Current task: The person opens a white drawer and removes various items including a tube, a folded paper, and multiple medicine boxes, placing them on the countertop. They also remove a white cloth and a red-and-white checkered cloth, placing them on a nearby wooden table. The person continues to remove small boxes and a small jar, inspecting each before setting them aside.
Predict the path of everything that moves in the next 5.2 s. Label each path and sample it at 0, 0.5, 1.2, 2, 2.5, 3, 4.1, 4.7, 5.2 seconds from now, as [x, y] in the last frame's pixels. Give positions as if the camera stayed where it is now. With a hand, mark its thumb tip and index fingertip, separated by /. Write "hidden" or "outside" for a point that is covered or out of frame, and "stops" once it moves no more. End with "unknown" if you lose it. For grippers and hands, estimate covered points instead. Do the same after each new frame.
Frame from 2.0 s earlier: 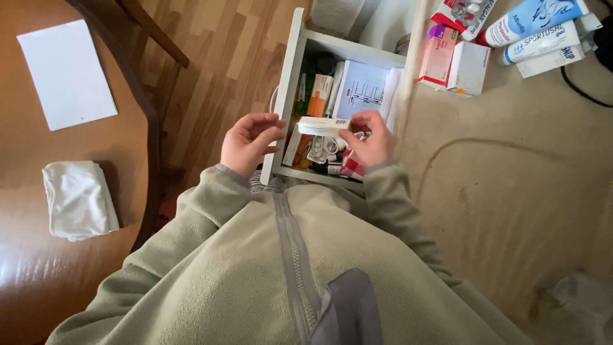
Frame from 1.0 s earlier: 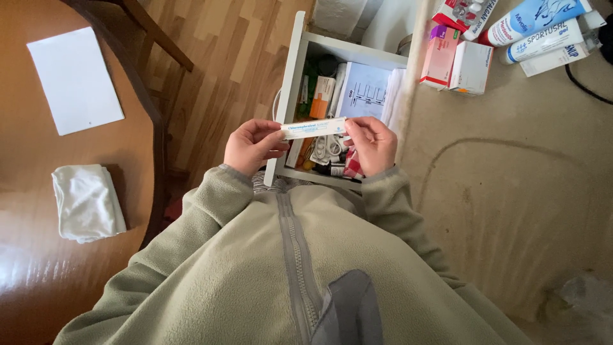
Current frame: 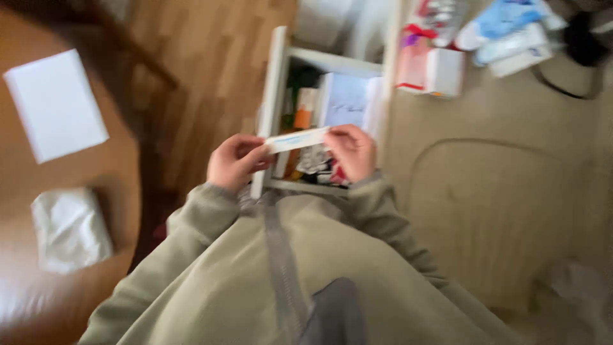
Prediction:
slim white medicine box with blue text: [297, 140] [453, 90] [462, 81] [456, 83] stops
red and white Derma 3 box: [281, 164] [281, 164] [281, 164] [281, 164] [281, 164] [281, 164] [306, 141] [256, 129] [244, 107]
left hand: [268, 148]/[263, 143] [272, 147]/[268, 140] [266, 143]/[265, 137] [256, 137]/[258, 132] [230, 139]/[234, 134] [217, 126]/[222, 122] [261, 131]/[266, 116] [232, 126]/[235, 112] [211, 104]/[210, 94]
right hand: [326, 137]/[331, 132] [471, 106]/[489, 104] [463, 98]/[466, 104] [366, 108]/[366, 108] [306, 130]/[307, 130] [288, 146]/[295, 136] [312, 132]/[324, 119] [245, 114]/[243, 103] [236, 125]/[248, 95]

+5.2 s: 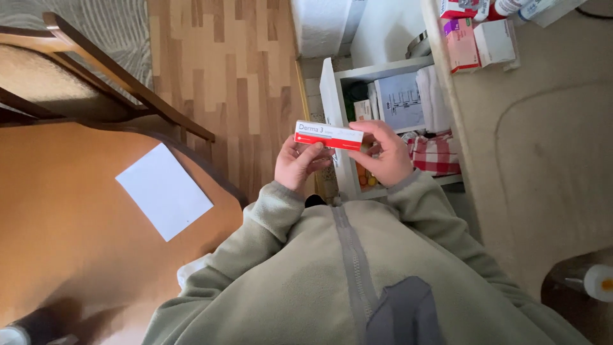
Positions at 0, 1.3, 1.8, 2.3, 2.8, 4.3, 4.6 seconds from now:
red and white Derma 3 box: [329, 136] [328, 137] [329, 139] [341, 140] [389, 124] [519, 51] [518, 40]
left hand: [321, 144]/[312, 136] [321, 145]/[312, 137] [322, 147]/[314, 139] [334, 145]/[324, 138] [366, 140]/[358, 131] [413, 133]/[404, 133] [387, 142]/[381, 141]
right hand: [348, 155]/[353, 126] [347, 151]/[352, 126] [349, 155]/[355, 130] [362, 159]/[368, 130] [413, 134]/[413, 127] [518, 61]/[518, 61] [535, 73]/[539, 70]

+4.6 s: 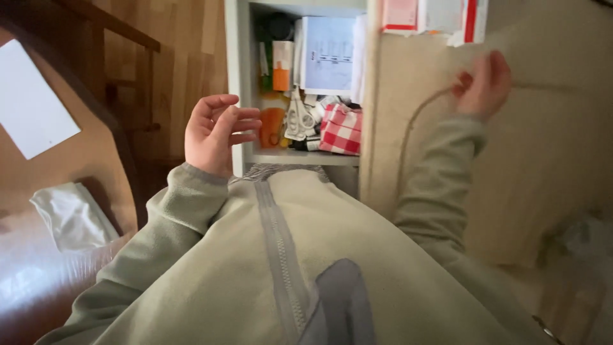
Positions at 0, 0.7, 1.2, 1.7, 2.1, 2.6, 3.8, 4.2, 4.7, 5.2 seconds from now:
orange and white medicine box: [282, 66] [282, 66] [282, 66] [268, 78] [210, 114] [154, 92] [190, 92] [181, 108] [170, 119] [152, 128]
left hand: [234, 106]/[234, 103] [191, 98]/[195, 92] [103, 117]/[106, 109] [137, 95]/[142, 83] [189, 107]/[192, 89] [125, 90]/[124, 70] [184, 94]/[193, 80] [191, 108]/[206, 99] [177, 104]/[191, 92] [165, 109]/[179, 97]
right hand: [484, 58]/[494, 54] [296, 90]/[307, 78] [275, 68]/[293, 42] [259, 88]/[279, 71] [197, 123]/[194, 88] [158, 115]/[156, 79] [154, 113]/[161, 62] [141, 126]/[134, 89] [119, 142]/[105, 112] [92, 152]/[67, 127]

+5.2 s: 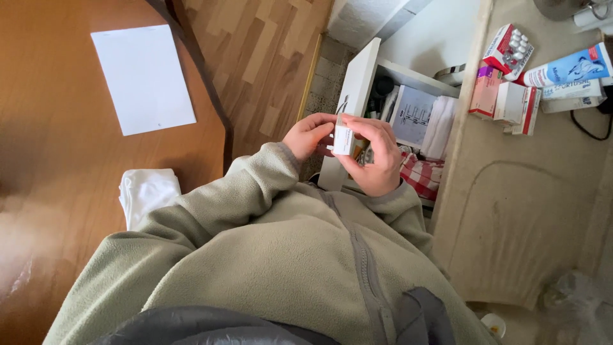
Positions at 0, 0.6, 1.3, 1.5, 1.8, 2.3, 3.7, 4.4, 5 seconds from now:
left hand: [332, 124]/[341, 118] [334, 122]/[339, 118] [352, 143]/[351, 124] [352, 141]/[338, 126] [353, 152]/[334, 123] [348, 148]/[347, 131] [339, 138]/[335, 121] [338, 139]/[334, 122] [334, 136]/[334, 114]
right hand: [331, 145]/[348, 122] [337, 150]/[360, 129] [348, 136]/[364, 121] [337, 136]/[361, 118] [336, 139]/[350, 120] [337, 133]/[345, 118] [334, 134]/[339, 118] [336, 135]/[338, 119] [363, 151]/[364, 137]

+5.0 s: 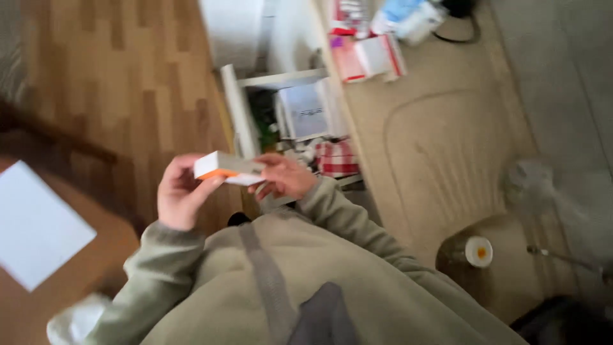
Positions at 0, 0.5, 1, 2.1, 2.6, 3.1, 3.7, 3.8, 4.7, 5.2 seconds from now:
orange and white medicine box: [228, 169] [377, 58] [381, 50] stops
white tube with blue leg picture: [281, 117] [281, 117] [281, 117] [281, 117] [283, 123] [374, 64] [453, 29] [454, 29] [418, 35] [419, 33]
left hand: [216, 181]/[204, 163] [241, 148]/[232, 139] [244, 143]/[236, 140] [206, 180]/[202, 174] [217, 167]/[211, 160] [241, 145]/[236, 137] [247, 138]/[245, 134] [247, 136]/[245, 132] [245, 143]/[242, 139] [244, 145]/[241, 141]
right hand: [262, 173]/[255, 161] [382, 77]/[398, 69] [374, 65]/[388, 62] [276, 134]/[281, 135] [280, 119]/[282, 119] [396, 60]/[408, 55] [481, 26]/[489, 30] [478, 27]/[484, 31] [429, 34]/[435, 31] [430, 37]/[438, 30]

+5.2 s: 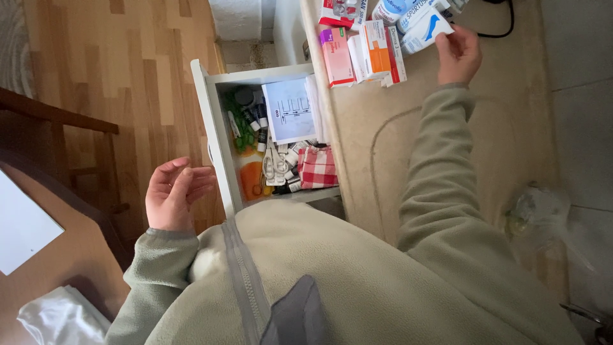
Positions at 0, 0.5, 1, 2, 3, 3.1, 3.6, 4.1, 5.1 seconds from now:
small dark jar with black lid: [244, 96] [244, 96] [244, 96] [244, 96] [245, 144] [240, 153] [224, 156] [210, 167] [191, 181]
left hand: [188, 170]/[187, 164] [191, 170]/[191, 164] [186, 174]/[187, 168] [160, 199]/[156, 190] [190, 170]/[203, 157] [186, 171]/[208, 164] [184, 203]/[154, 176] [164, 209]/[151, 175] [108, 194]/[147, 191]
right hand: [441, 36]/[452, 28] [442, 38]/[453, 29] [410, 73]/[420, 66] [241, 108]/[249, 85] [240, 157]/[242, 131] [232, 173]/[226, 141] [211, 173]/[211, 143] [183, 211]/[176, 162] [119, 224]/[123, 194]

